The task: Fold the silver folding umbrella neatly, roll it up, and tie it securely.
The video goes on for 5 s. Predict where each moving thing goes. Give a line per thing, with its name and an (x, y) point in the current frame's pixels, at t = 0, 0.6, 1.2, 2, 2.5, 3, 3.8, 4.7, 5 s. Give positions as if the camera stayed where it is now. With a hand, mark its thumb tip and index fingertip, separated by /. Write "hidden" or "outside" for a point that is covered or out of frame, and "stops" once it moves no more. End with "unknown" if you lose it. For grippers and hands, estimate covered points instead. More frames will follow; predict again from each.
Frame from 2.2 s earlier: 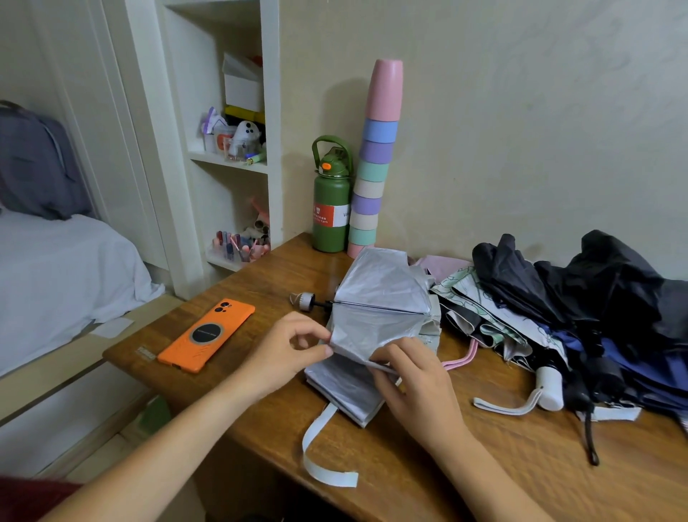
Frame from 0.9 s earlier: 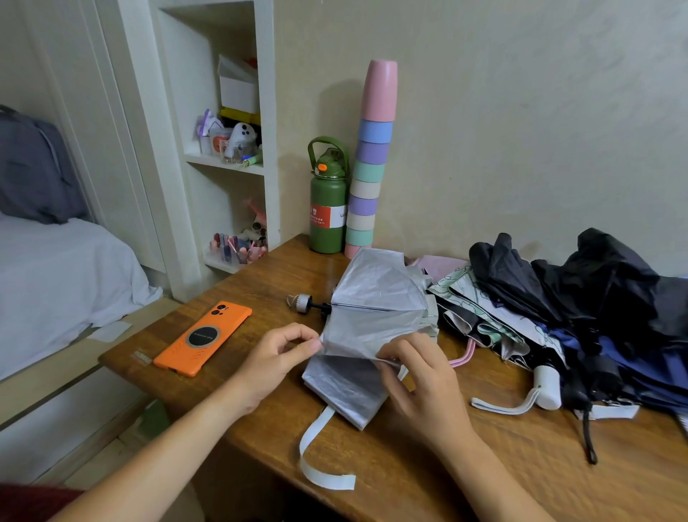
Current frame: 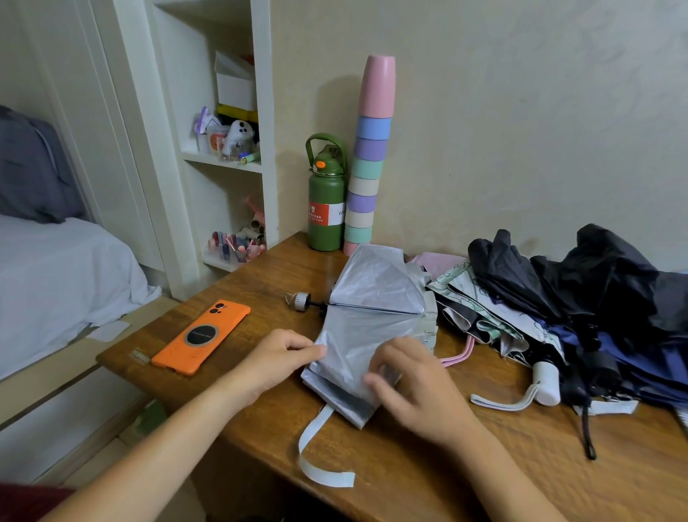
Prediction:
left hand: (328, 345)/(327, 356) (321, 375)/(319, 365) (318, 366)/(312, 374) (313, 359)/(312, 365) (315, 359)/(308, 379) (374, 349)/(376, 309) (372, 373)/(377, 334) (379, 383)/(381, 338) (382, 387)/(381, 345)
right hand: (367, 371)/(375, 375) (360, 386)/(390, 407) (364, 378)/(388, 418) (354, 417)/(369, 423) (354, 421)/(367, 429) (353, 433)/(360, 436) (416, 352)/(427, 345) (436, 335)/(431, 333) (422, 312)/(422, 288)

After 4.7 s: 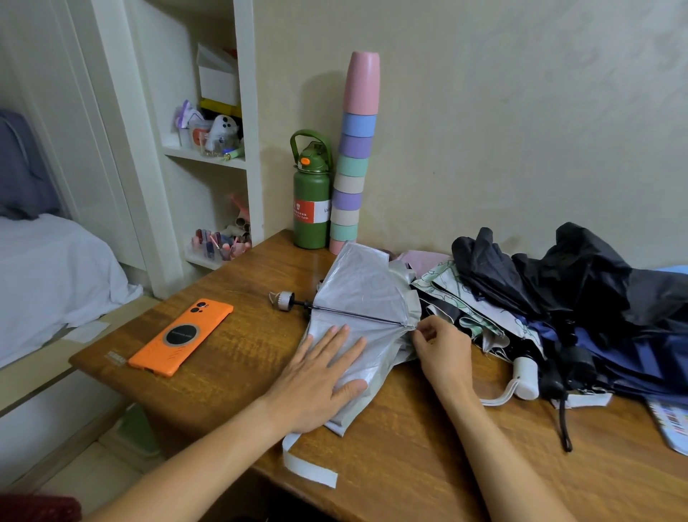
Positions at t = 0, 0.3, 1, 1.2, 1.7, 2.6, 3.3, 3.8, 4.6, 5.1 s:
silver folding umbrella: (360, 328) (358, 328) (358, 327) (360, 320) (357, 326) (360, 327) (354, 331) (356, 335) (355, 338) (350, 339)
left hand: (363, 380)/(365, 336) (366, 385)/(365, 343) (368, 384)/(361, 338) (356, 367)/(360, 333) (296, 342)/(299, 323) (325, 344)/(326, 357) (297, 356)/(286, 378) (313, 349)/(317, 314) (355, 379)/(361, 340) (355, 373)/(349, 328)
right hand: (420, 332)/(415, 330) (405, 309)/(406, 285) (367, 288)/(397, 247) (369, 343)/(371, 319) (359, 394)/(353, 384) (363, 386)/(362, 379) (333, 407)/(323, 406) (319, 425)/(311, 423) (400, 301)/(410, 283) (361, 300)/(376, 258)

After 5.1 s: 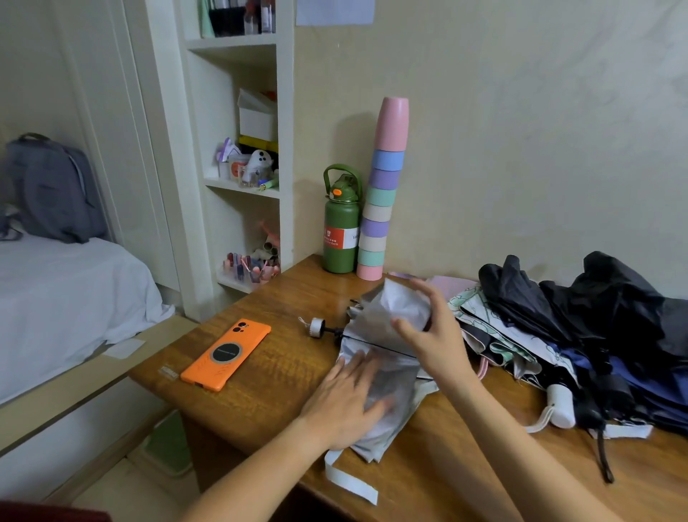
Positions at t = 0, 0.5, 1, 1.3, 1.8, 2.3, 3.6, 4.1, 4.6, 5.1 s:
left hand: (390, 395)/(382, 350) (337, 374)/(342, 358) (364, 376)/(375, 377) (364, 378)/(361, 371) (352, 373)/(334, 370) (347, 354)/(344, 341) (333, 364)/(330, 347) (330, 375)/(325, 354) (357, 378)/(376, 367) (386, 423)/(389, 373)
right hand: (397, 323)/(410, 284) (387, 408)/(388, 371) (381, 412)/(375, 366) (400, 391)/(389, 371) (402, 396)/(405, 353) (396, 418)/(388, 406) (386, 436)/(373, 430) (373, 429)/(371, 430) (368, 417)/(352, 408) (401, 411)/(399, 374)

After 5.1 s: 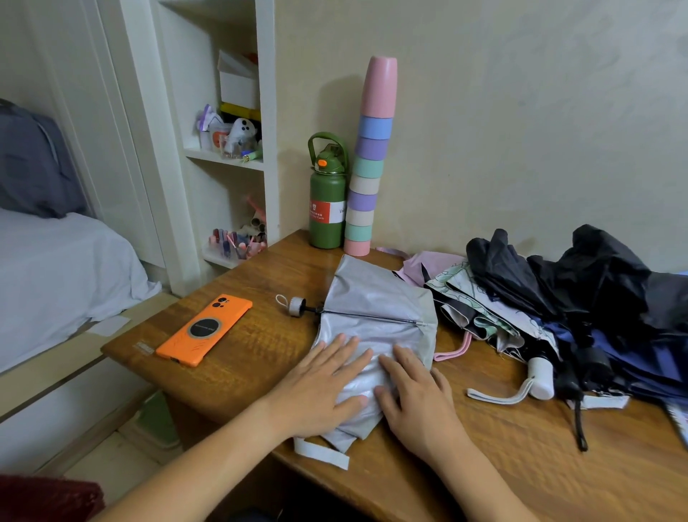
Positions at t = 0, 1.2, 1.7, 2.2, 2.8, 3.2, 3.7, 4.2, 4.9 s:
silver folding umbrella: (372, 336) (371, 335) (371, 339) (363, 346) (362, 356) (360, 357) (357, 357) (356, 359) (352, 362)
left hand: (366, 397)/(371, 347) (353, 398)/(366, 350) (356, 403)/(363, 349) (354, 391)/(362, 346) (334, 359)/(326, 329) (309, 351)/(325, 330) (313, 347)/(316, 346) (312, 343)/(318, 352) (315, 347)/(315, 352)
right hand: (381, 385)/(381, 349) (353, 377)/(355, 374) (384, 285)/(400, 310) (347, 304)/(357, 306) (370, 378)/(398, 348) (363, 396)/(355, 386) (365, 390)/(358, 373) (350, 406)/(350, 403) (351, 417)/(349, 417)

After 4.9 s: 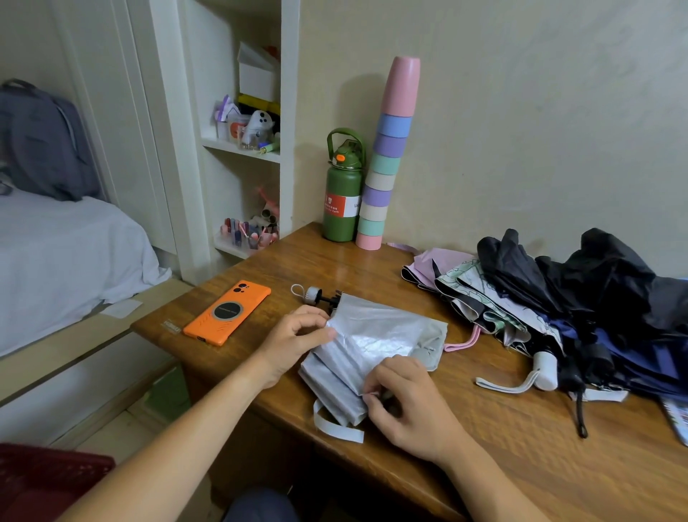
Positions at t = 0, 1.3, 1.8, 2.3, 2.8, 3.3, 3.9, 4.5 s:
left hand: (336, 331)/(334, 337) (373, 365)/(382, 327) (379, 361)/(384, 325) (376, 371)/(382, 326) (375, 371)/(383, 328) (380, 381)/(386, 332) (319, 403)/(349, 386) (307, 394)/(313, 394)
right hand: (369, 396)/(368, 396) (356, 402)/(359, 408) (399, 339)/(399, 318) (419, 370)/(422, 368) (435, 355)/(442, 356) (396, 339)/(395, 304) (380, 355)/(379, 313) (331, 426)/(332, 366)

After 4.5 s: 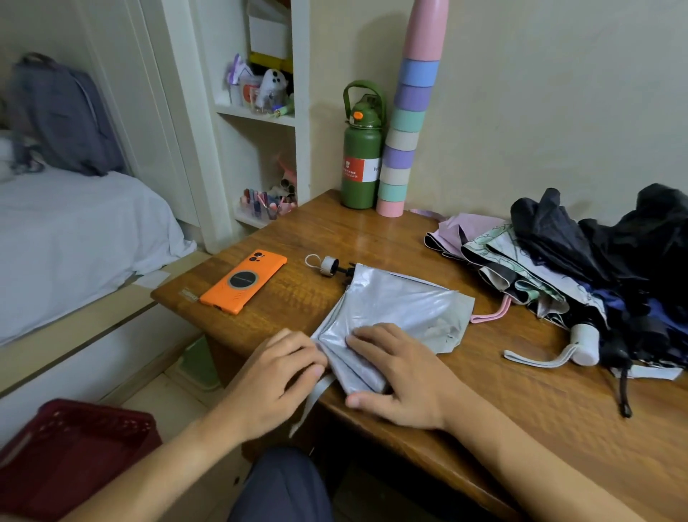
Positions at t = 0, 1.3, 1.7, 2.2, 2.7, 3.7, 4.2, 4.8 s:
silver folding umbrella: (387, 321) (397, 311) stops
left hand: (321, 363)/(328, 364) (340, 337)/(353, 329) (356, 317)/(366, 336) (371, 338)/(372, 338) (365, 340)/(364, 355) (362, 347)/(360, 360) (362, 345)/(359, 358) (355, 341)/(350, 359)
right hand: (345, 396)/(348, 336) (385, 330)/(375, 328) (394, 312)/(383, 312) (396, 311)/(383, 312) (396, 315)/(385, 319) (393, 321)/(395, 341) (384, 327)/(375, 329) (379, 335)/(369, 332)

